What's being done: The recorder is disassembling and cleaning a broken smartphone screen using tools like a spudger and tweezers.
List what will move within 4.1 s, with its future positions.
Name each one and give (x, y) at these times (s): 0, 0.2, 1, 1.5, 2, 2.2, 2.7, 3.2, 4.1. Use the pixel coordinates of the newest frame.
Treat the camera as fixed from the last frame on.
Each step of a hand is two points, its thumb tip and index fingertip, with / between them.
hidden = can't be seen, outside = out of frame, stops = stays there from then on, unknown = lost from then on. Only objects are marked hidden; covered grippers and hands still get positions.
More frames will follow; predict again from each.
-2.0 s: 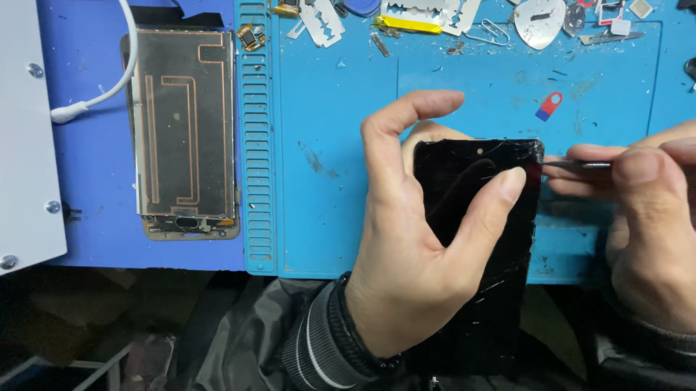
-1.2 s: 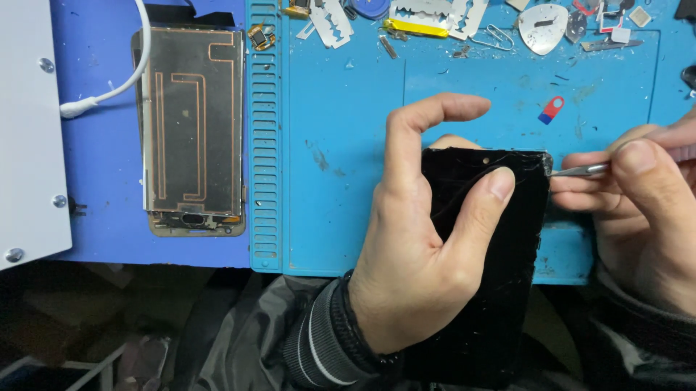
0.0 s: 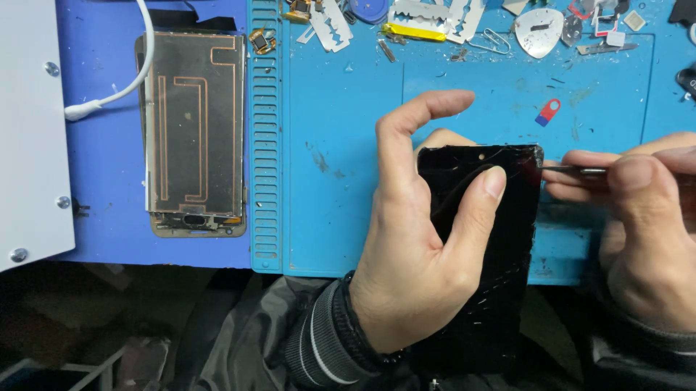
metal scalpel: (652, 176) (656, 166) (651, 162) (652, 164) (648, 183) (673, 169) (661, 161) (660, 158) (654, 158)
left hand: (490, 184)/(463, 98) (493, 191)/(464, 98) (490, 190)/(445, 100) (493, 193)/(448, 103) (476, 179)/(432, 94) (487, 180)/(443, 89) (491, 177)/(443, 91) (492, 181)/(447, 94) (492, 185)/(470, 100)
right hand: (641, 159)/(627, 154) (643, 157)/(648, 134) (629, 158)/(639, 131) (623, 160)/(647, 128) (605, 184)/(622, 160) (680, 147)/(652, 159) (633, 154)/(631, 130) (631, 152)/(614, 132) (626, 147)/(637, 127)

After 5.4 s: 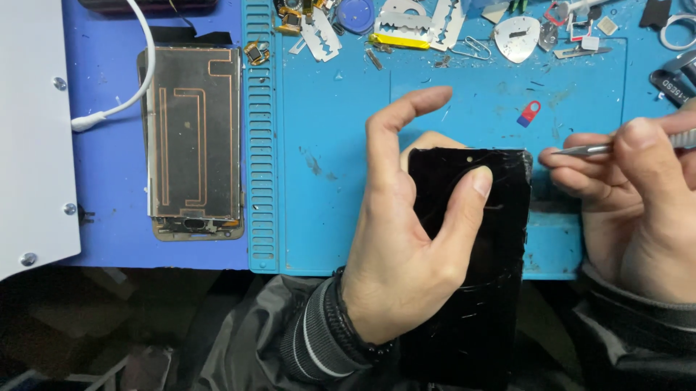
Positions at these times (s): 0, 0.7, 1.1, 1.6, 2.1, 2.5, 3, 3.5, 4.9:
metal scalpel: (652, 142) (639, 158) (639, 160) (635, 161) (644, 177) (655, 143) (652, 132) (640, 159) (640, 150)
left hand: (480, 185)/(442, 94) (477, 185)/(442, 101) (478, 187)/(438, 100) (476, 187)/(439, 99) (463, 172)/(427, 95) (456, 168)/(420, 95) (462, 178)/(433, 100) (464, 175)/(435, 94) (474, 185)/(457, 106)
right hand: (648, 129)/(645, 115) (613, 149)/(626, 130) (610, 148)/(621, 135) (608, 155)/(634, 133) (647, 168)/(651, 155) (665, 138)/(658, 103) (671, 130)/(618, 119) (632, 143)/(625, 129) (610, 143)/(574, 158)

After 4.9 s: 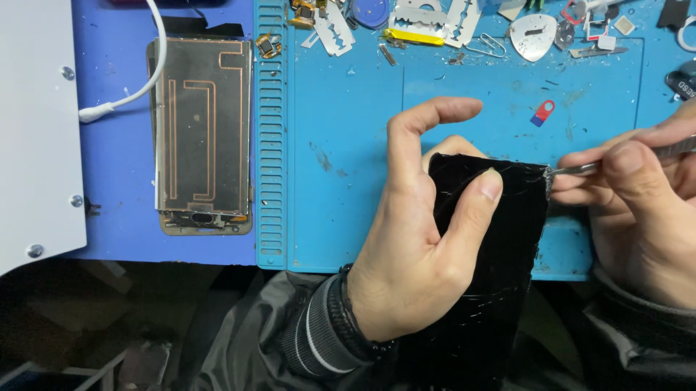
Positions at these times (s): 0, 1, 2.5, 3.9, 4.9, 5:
cracked black smartphone screen: (472, 269) (474, 268) (474, 268) (475, 264) (481, 257) (478, 257)
left hand: (486, 187)/(470, 106) (484, 186)/(455, 102) (482, 183)/(452, 100) (485, 182)/(451, 99) (499, 190)/(468, 105) (494, 187)/(455, 101)
right hand: (623, 146)/(584, 160) (650, 155)/(639, 137) (653, 146)/(606, 142) (643, 150)/(646, 128) (631, 152)/(652, 121) (660, 147)/(668, 112)

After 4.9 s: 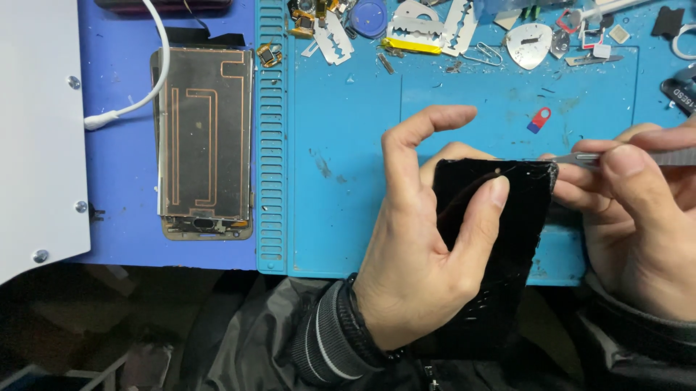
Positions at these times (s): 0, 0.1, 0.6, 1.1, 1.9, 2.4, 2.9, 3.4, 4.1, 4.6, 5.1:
cracked black smartphone screen: (478, 261) (476, 261) (472, 268) (472, 284) (479, 288) (479, 291) (473, 295) (473, 297) (476, 291) (482, 284) (493, 289)
metal scalpel: (652, 159) (662, 152) (655, 151) (657, 143) (645, 130) (626, 127) (607, 113) (597, 120) (593, 122) (602, 117) (613, 114)
left hand: (496, 194)/(464, 110) (491, 191)/(452, 106) (495, 195)/(463, 110) (502, 202)/(481, 112) (518, 215)/(500, 121) (516, 215)/(504, 124) (514, 215)/(508, 128) (522, 225)/(519, 129) stops
right hand: (629, 155)/(649, 125) (658, 151)/(666, 117) (645, 152)/(655, 121) (648, 150)/(661, 89) (617, 153)/(606, 112) (600, 151)/(580, 97) (588, 154)/(584, 99) (585, 165)/(576, 114) (591, 156)/(570, 116) (596, 147)/(584, 109) (602, 142)/(599, 108)

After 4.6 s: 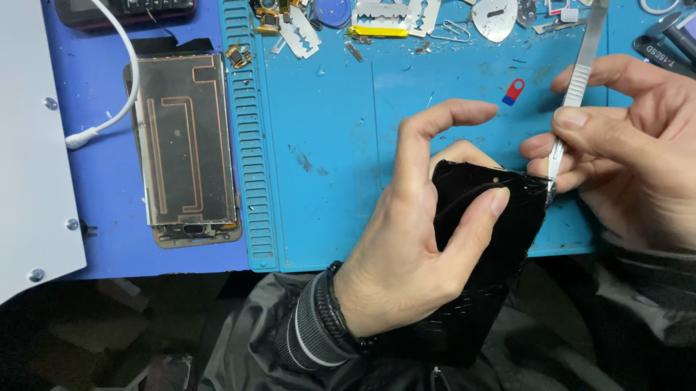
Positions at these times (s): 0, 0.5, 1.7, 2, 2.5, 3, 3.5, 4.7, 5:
cracked black smartphone screen: (460, 266) (471, 271) (467, 279) (462, 281) (466, 286) (468, 280) (505, 215) (474, 230) (460, 256)
metal scalpel: (576, 87) (587, 83) (603, 84) (591, 85) (581, 93) (640, 94) (631, 98) (630, 143) (637, 126)
left hand: (496, 206)/(481, 107) (494, 205)/(480, 107) (491, 211)/(477, 105) (489, 210)/(484, 106) (490, 208)/(483, 107) (492, 220)/(513, 173) (464, 178)/(419, 75) (494, 189)/(502, 145) (476, 190)/(498, 142)
right hand: (573, 118)/(559, 81) (578, 113)/(574, 79) (579, 115)/(583, 67) (572, 122)/(573, 82) (556, 128)/(552, 67) (661, 83)/(644, 48) (528, 210)/(593, 166) (508, 241)/(579, 211) outside/(670, 173)

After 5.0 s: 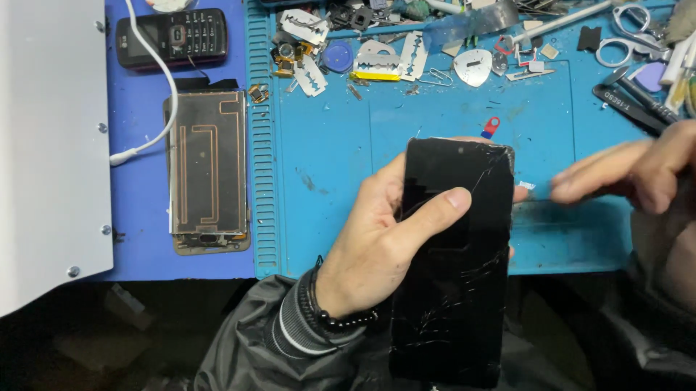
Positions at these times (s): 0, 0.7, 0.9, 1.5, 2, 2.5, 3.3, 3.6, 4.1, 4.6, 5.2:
cracked black smartphone screen: (452, 261) (466, 248) (467, 244) (468, 244) (463, 251) (464, 262) (473, 265) stops
metal scalpel: (612, 153) (626, 126) (615, 130) (606, 137) (604, 137) (612, 114) (610, 121) (615, 125) (616, 128) (607, 126) (611, 117)
left hand: (464, 202)/(483, 164) (475, 205)/(500, 155) (475, 201)/(500, 152) (479, 205)/(504, 158) (480, 209)/(505, 159) (492, 206)/(513, 184) (494, 200)/(515, 184) (493, 200)/(514, 182) (491, 200)/(516, 181) (491, 204)/(514, 180) (495, 202)/(513, 168)
right hand: (678, 186)/(645, 194) (638, 115)/(628, 69) (612, 124)/(593, 104) (609, 130)/(611, 101) (595, 134)/(603, 100) (565, 138)/(575, 125) (574, 143)/(584, 122) (577, 139)/(584, 124) (573, 142)/(580, 121) (567, 146)/(579, 130) (571, 140)/(580, 127)

